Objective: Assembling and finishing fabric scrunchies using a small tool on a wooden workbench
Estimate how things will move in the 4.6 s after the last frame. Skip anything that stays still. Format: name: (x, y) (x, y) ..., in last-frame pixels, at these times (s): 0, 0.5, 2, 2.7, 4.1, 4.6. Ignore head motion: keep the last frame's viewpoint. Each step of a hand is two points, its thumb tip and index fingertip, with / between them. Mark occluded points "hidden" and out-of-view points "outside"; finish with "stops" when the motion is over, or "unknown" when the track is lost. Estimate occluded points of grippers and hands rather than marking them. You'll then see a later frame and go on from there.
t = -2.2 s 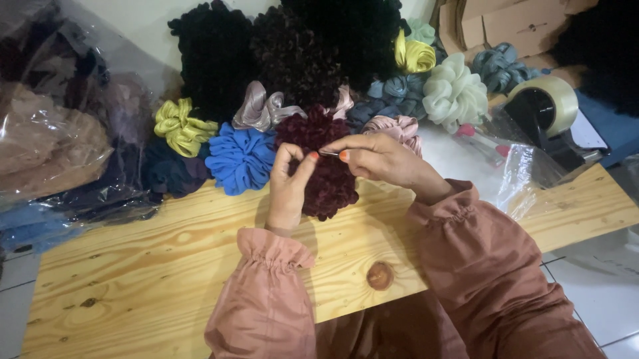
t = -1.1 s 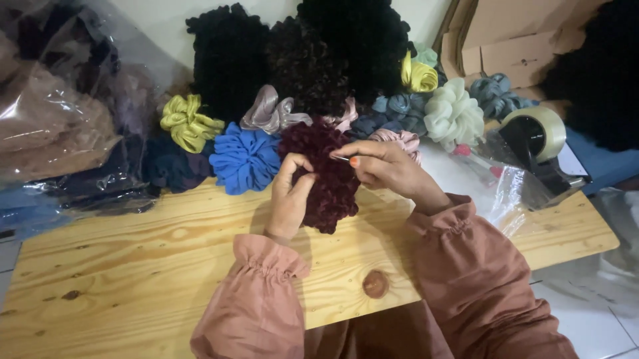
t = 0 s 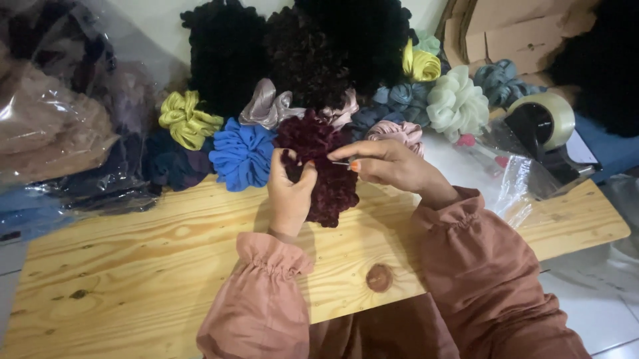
small metal snips: (343, 164) (343, 165) (345, 157) (349, 157) (342, 159) (350, 152)
left hand: (309, 161)/(297, 159) (311, 168)/(303, 148) (318, 175)/(314, 149) (318, 176)/(324, 175) (341, 176)/(327, 177) (327, 173)/(305, 148)

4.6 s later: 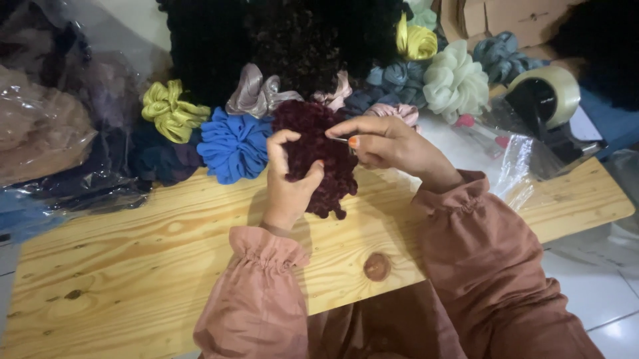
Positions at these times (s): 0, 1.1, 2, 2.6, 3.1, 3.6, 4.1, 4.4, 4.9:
small metal snips: (341, 140) (337, 145) (339, 141) (336, 140) (336, 153) (342, 147) (337, 152) (335, 147) (342, 140)
left hand: (319, 162)/(295, 137) (318, 156)/(303, 167) (322, 165)/(309, 161) (320, 158)/(303, 146) (316, 159)/(296, 125) (314, 159)/(300, 140) (314, 149)/(304, 151) (321, 160)/(309, 155) (308, 160)/(289, 147)

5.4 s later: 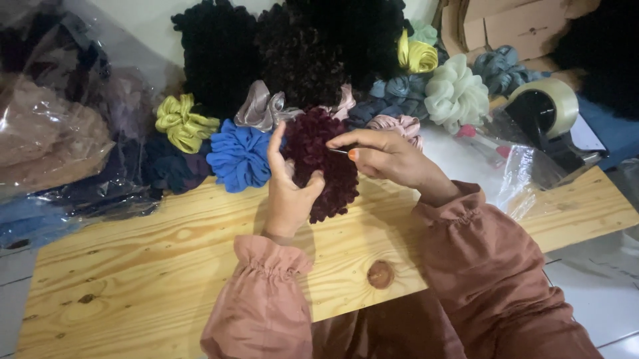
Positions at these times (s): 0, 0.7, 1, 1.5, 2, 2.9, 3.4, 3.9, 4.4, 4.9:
maroon ruffled scrunchie: (321, 163) (323, 163) (322, 169) (324, 164) (321, 165) (312, 151) (313, 150) (314, 153) (313, 154) (316, 159)
small metal snips: (341, 151) (348, 148) (342, 159) (340, 160) (341, 158) (318, 137) (332, 133) (324, 142) (323, 138) (319, 163)
left hand: (318, 169)/(275, 116) (317, 174)/(312, 159) (309, 161)/(306, 173) (326, 168)/(304, 161) (303, 160)/(287, 144) (294, 141)/(281, 136) (292, 138)/(285, 130) (302, 143)/(289, 136) (288, 147)/(288, 134) (302, 140)/(297, 142)
right hand: (355, 153)/(332, 147) (357, 152)/(335, 144) (351, 157)/(331, 152) (351, 160)/(331, 155) (351, 156)/(329, 154) (333, 139)/(310, 136) (342, 127)/(321, 121) (337, 142)/(314, 139) (336, 141)/(316, 138) (335, 161)/(310, 148)

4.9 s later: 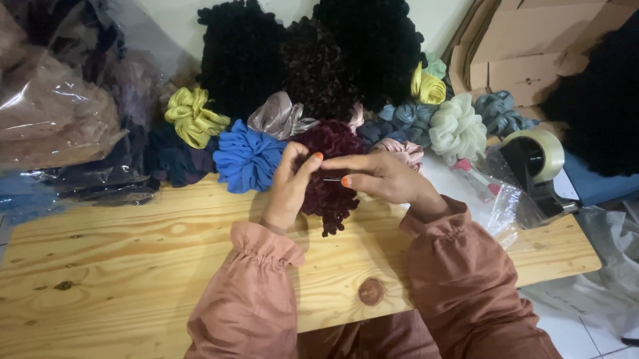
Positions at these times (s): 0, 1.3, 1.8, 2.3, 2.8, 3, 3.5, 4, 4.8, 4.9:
small metal snips: (333, 181) (351, 154) (347, 155) (341, 163) (348, 152) (339, 166) (340, 182) (346, 160) stops
left hand: (316, 154)/(310, 155) (316, 173)/(317, 145) (323, 160)/(316, 174) (331, 169)/(316, 165) (319, 168)/(306, 160) (317, 168)/(302, 158) (312, 160)/(298, 156) (318, 168)/(303, 154) (322, 171)/(321, 157) (322, 173)/(321, 159)
right hand: (349, 181)/(326, 165) (361, 157)/(339, 147) (357, 158)/(337, 153) (353, 165)/(336, 159) (360, 156)/(341, 147) (352, 166)/(333, 152) (351, 185)/(332, 171) (356, 165)/(339, 160) (356, 163)/(335, 158) (356, 161)/(334, 154)

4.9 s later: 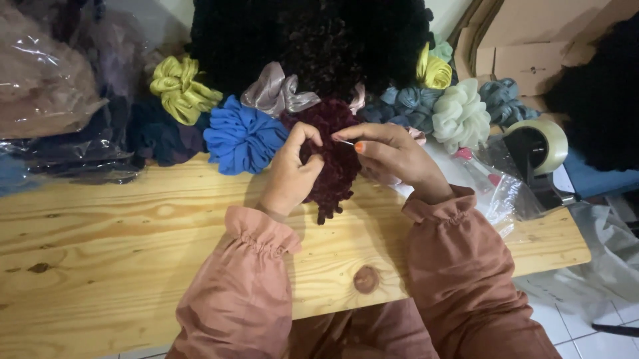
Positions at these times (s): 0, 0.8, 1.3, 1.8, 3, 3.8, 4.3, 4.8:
small metal snips: (348, 143) (343, 143) (352, 139) (346, 146) (346, 146) (349, 142) (353, 131) (345, 161)
left hand: (320, 157)/(320, 142) (329, 154)/(314, 147) (307, 151)/(308, 140) (323, 147)/(305, 138) (317, 144)/(304, 144) (314, 160)/(312, 140) (317, 157)/(331, 120) (319, 158)/(337, 124)
right hand: (358, 145)/(335, 137) (353, 146)/(334, 143) (362, 142)/(344, 136) (358, 151)/(337, 145) (361, 149)/(343, 138) (361, 144)/(341, 135) (365, 135)/(345, 129) (354, 160)/(335, 146)

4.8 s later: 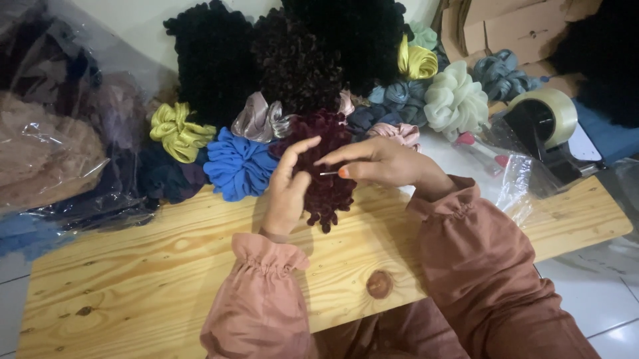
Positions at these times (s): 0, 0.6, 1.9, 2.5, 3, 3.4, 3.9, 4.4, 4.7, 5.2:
small metal snips: (332, 173) (331, 158) (338, 148) (328, 159) (332, 149) (329, 157) (341, 131) (329, 148) (333, 151) (350, 152)
left hand: (308, 173)/(319, 138) (324, 165)/(314, 144) (300, 165)/(295, 154) (312, 161)/(296, 164) (312, 165)/(293, 156) (320, 168)/(297, 154) (316, 166)/(296, 151) (322, 170)/(301, 152) stops
right hand: (341, 170)/(320, 160) (343, 156)/(323, 154) (351, 147)/(327, 142) (340, 161)/(315, 154) (342, 152)/(320, 137) (342, 158)/(321, 138) (351, 134)/(332, 119) (341, 150)/(321, 147) (344, 149)/(323, 146) (359, 151)/(334, 150)

